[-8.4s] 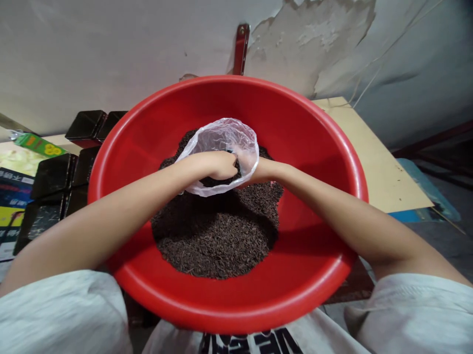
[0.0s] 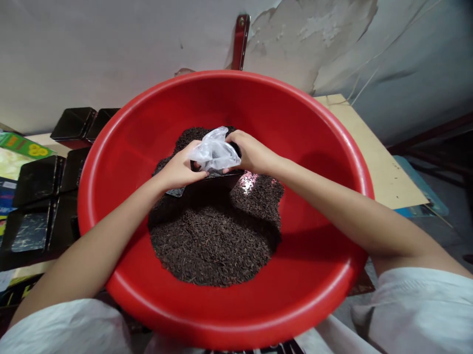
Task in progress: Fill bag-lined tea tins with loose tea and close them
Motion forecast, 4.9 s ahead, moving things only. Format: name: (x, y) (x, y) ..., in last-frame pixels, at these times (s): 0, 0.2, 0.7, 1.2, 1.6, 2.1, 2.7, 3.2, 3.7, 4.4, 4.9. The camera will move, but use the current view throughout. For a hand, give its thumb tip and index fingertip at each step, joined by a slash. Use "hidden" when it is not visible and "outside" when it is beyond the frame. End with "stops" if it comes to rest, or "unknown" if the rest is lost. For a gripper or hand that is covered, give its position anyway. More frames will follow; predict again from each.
red rectangular tea tin: (218, 175) (221, 175) (219, 178) (219, 178) (221, 175) (218, 177) (220, 177) (214, 164) (213, 172) stops
translucent plastic liner bag: (215, 151) (221, 150) (220, 155) (220, 155) (220, 151) (214, 159) (220, 158) (209, 156) (208, 162) (213, 161) (207, 164)
black tin lid with gold emblem: (174, 190) (174, 190) (174, 190) (174, 190) (174, 190) (174, 190) (174, 190) (174, 190) (174, 185) (178, 180) (175, 162)
left hand: (210, 172)/(210, 148) (204, 175)/(211, 150) (210, 170)/(208, 160) (210, 171)/(209, 153) (210, 164)/(209, 170) (215, 163)/(211, 155) (218, 165)/(220, 162) (210, 181)/(217, 162) (163, 196)/(176, 163) (175, 196)/(179, 164) (177, 179)/(171, 137)
right hand: (222, 171)/(223, 149) (216, 162)/(226, 157) (225, 166)/(221, 152) (228, 163)/(228, 152) (226, 155)/(223, 148) (218, 179)/(211, 159) (223, 146)/(225, 151) (220, 173)/(213, 149) (213, 184)/(207, 152) (221, 157)/(212, 143) (204, 190)/(203, 155)

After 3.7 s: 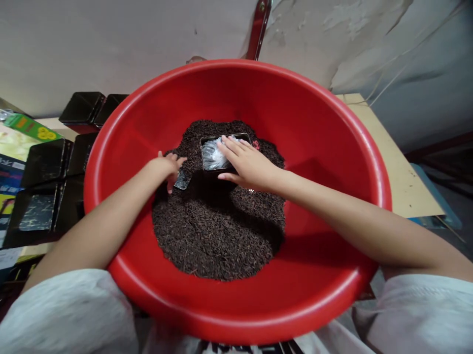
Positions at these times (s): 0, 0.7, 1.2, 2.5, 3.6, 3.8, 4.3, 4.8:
red rectangular tea tin: (220, 165) (222, 167) (220, 167) (220, 167) (219, 169) (224, 169) (233, 165) (227, 171)
translucent plastic liner bag: (215, 154) (221, 153) (214, 156) (217, 151) (216, 155) (226, 154) hidden hidden
black tin lid with gold emblem: (178, 177) (182, 172) (181, 154) (193, 133) (194, 130) (204, 131) (238, 149) (228, 151)
left hand: (167, 188)/(182, 155) (179, 188)/(184, 156) (182, 171)/(178, 128) (206, 125)/(196, 119) (204, 134)/(189, 114) (218, 147)/(197, 111) (245, 169)/(248, 129) (225, 132)/(219, 121)
right hand: (219, 177)/(214, 145) (230, 150)/(221, 135) (209, 184)/(211, 148) (220, 160)/(212, 160) (210, 169)/(212, 172) (218, 192)/(217, 193) (247, 128)/(245, 126) (238, 139)/(244, 134)

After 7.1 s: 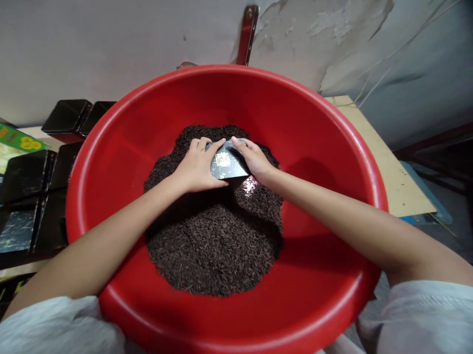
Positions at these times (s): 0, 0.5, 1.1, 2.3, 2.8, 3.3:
red rectangular tea tin: (228, 177) (220, 176) (286, 127) outside (428, 173) (395, 162)
black tin lid with gold emblem: (228, 161) (220, 158) (327, 78) outside (443, 160) (407, 147)
left hand: (226, 185)/(225, 141) (209, 147)/(213, 129) (239, 171)/(234, 175) unknown
right hand: (231, 136)/(229, 143) (228, 185)/(223, 137) (314, 113)/(327, 90) (470, 163)/outside (409, 174)/(454, 169) (376, 228)/(383, 228)

